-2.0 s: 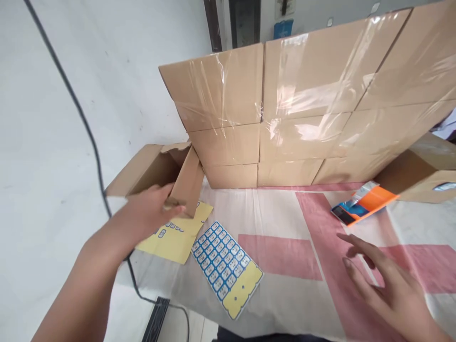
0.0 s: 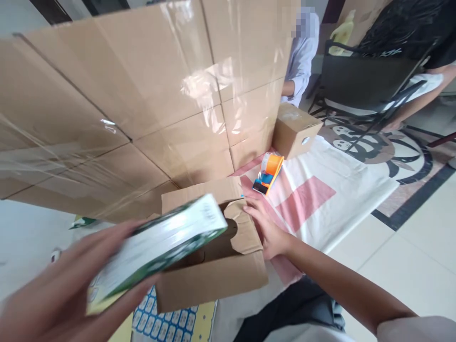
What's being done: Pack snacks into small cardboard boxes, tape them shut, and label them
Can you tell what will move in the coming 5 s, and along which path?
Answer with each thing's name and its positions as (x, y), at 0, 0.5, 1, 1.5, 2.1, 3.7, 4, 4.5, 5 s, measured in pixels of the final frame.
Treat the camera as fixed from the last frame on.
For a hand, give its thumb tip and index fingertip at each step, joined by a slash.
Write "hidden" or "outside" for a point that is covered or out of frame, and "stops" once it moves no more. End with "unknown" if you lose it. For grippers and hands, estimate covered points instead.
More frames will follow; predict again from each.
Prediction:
small brown cardboard box: (210, 242) (193, 267) stops
green and white snack pack: (158, 249) (223, 259) (211, 279) stops
orange and blue tape dispenser: (268, 175) (270, 176) (297, 214) (299, 197) (266, 191) (268, 193) (261, 191) (265, 190) (278, 195)
roll of clear tape: (265, 163) (264, 163) (273, 201) (289, 178) (256, 181) (291, 218) (270, 224) (266, 219) (258, 214)
left hand: (174, 248)/(167, 220) (215, 261)/(219, 253) (299, 248)/(293, 245) (307, 250)/(306, 264) (309, 233)/(306, 246) (286, 238)/(284, 247) (282, 236)/(277, 235) (277, 233)/(275, 230) (252, 211)/(246, 220)
right hand: (245, 261)/(241, 208) (274, 172)/(275, 175) (301, 223)/(311, 232) (307, 173)/(309, 187) (271, 185)/(270, 186) (272, 177)/(271, 185) (262, 180)/(269, 190) (269, 181)/(273, 191) (287, 189)/(281, 194)

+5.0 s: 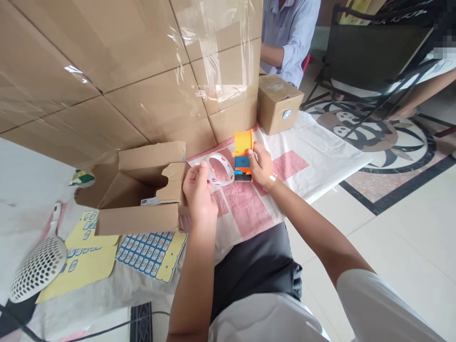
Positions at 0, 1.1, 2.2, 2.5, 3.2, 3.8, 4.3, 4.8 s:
orange and blue tape dispenser: (243, 156) (236, 161) (236, 166) (236, 169) (236, 173) (232, 177) (232, 179) (246, 169)
roll of clear tape: (219, 169) (216, 155) (226, 155) (226, 158) (224, 166) (226, 168) (226, 168) (246, 152)
left hand: (205, 159)/(206, 172) (213, 128)/(210, 145) (219, 133)/(222, 145) (215, 133)/(224, 146) (221, 150)/(237, 152) (219, 146)/(221, 159) (217, 150)/(219, 160) (221, 168)/(223, 171)
right hand: (249, 148)/(248, 157) (239, 165)/(240, 171) (239, 166)/(241, 173) (236, 171)/(235, 176) (235, 181)/(234, 184) (235, 182)/(231, 184) (235, 178)/(234, 183) (254, 155)/(247, 161)

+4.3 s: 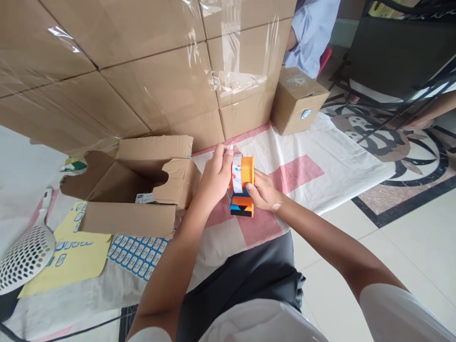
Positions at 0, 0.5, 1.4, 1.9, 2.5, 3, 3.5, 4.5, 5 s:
orange and blue tape dispenser: (244, 185) (260, 175) (263, 177) (259, 178) (257, 177) (254, 172) (259, 165) (263, 164) (272, 156)
roll of clear tape: (237, 172) (262, 155) (266, 154) (263, 158) (257, 159) (255, 155) (263, 146) (265, 148) (276, 143)
left hand: (229, 150)/(229, 162) (229, 169)/(230, 172) (222, 178)/(227, 178) (217, 176)/(218, 176) (246, 178)/(245, 184) (243, 177)/(239, 186) (252, 192)/(248, 206) (256, 190)/(249, 204) (255, 179)/(254, 181)
right hand: (248, 185)/(245, 189) (272, 160)/(262, 166) (281, 151)/(266, 148) (272, 161)/(259, 163) (268, 164)/(261, 170) (266, 160)/(262, 170) (273, 150)/(268, 162) (276, 141)/(269, 157) (287, 134)/(276, 141)

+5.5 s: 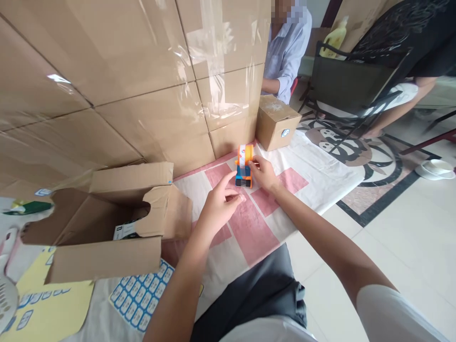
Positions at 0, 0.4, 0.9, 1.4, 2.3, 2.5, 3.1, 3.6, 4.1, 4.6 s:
small brown cardboard box: (114, 224) (114, 224) (114, 224) (114, 224) (107, 226) (116, 221) (87, 229) (87, 229) (77, 236) (85, 225)
orange and blue tape dispenser: (244, 166) (235, 169) stops
strip of clear tape: hidden (240, 188) hidden hidden hidden hidden (35, 328) (67, 272) (86, 235) (103, 205)
right hand: (247, 158)/(251, 165) (243, 185)/(243, 191) (203, 171)/(212, 179) (91, 289)/(103, 299) (132, 168)/(143, 173) (128, 177)/(138, 182) outside (145, 224)/(136, 219) (159, 200)/(159, 171) (155, 195)/(162, 183)

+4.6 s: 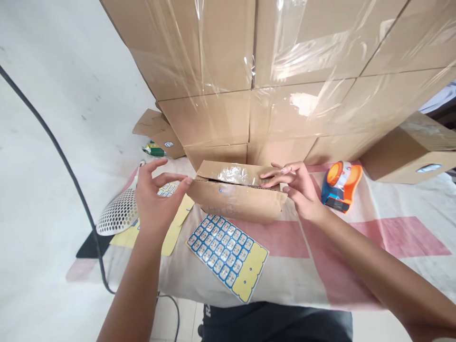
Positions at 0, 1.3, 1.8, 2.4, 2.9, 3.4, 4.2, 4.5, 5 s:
strip of clear tape: (234, 177) (225, 184) (226, 182) (227, 179) (222, 188) (228, 180) (233, 189) (232, 195) (236, 196)
left hand: (193, 178)/(172, 160) (194, 172)/(191, 169) (194, 177)/(197, 179) (214, 187)/(207, 190) (195, 189)/(214, 189) (223, 182)/(221, 202) (213, 202)/(207, 210) (254, 248)/(247, 230) (219, 202)/(224, 208)
right hand: (279, 187)/(284, 177) (220, 158)/(210, 143) (203, 170)/(202, 172) (234, 150)/(228, 135) (216, 175)/(208, 162) (228, 160)/(221, 154) (267, 172)/(270, 182) (263, 237)/(260, 249) (299, 237)/(304, 211)

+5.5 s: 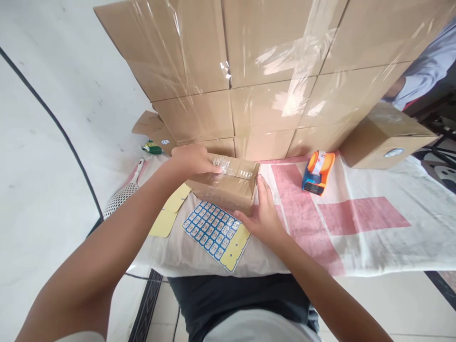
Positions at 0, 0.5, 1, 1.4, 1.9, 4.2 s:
sheet of blue and white labels: (216, 234) (222, 247) (247, 277) (325, 310) (332, 286) (283, 237)
left hand: (210, 148)/(206, 156) (232, 279)/(222, 239) (223, 266)/(240, 255) (261, 266)/(276, 260) (307, 264)/(310, 262) unknown
right hand: (237, 212)/(257, 177) (241, 239)/(242, 233) (266, 284)/(264, 228) (320, 269)/(334, 220) (325, 278)/(341, 229) (307, 265)/(302, 257)

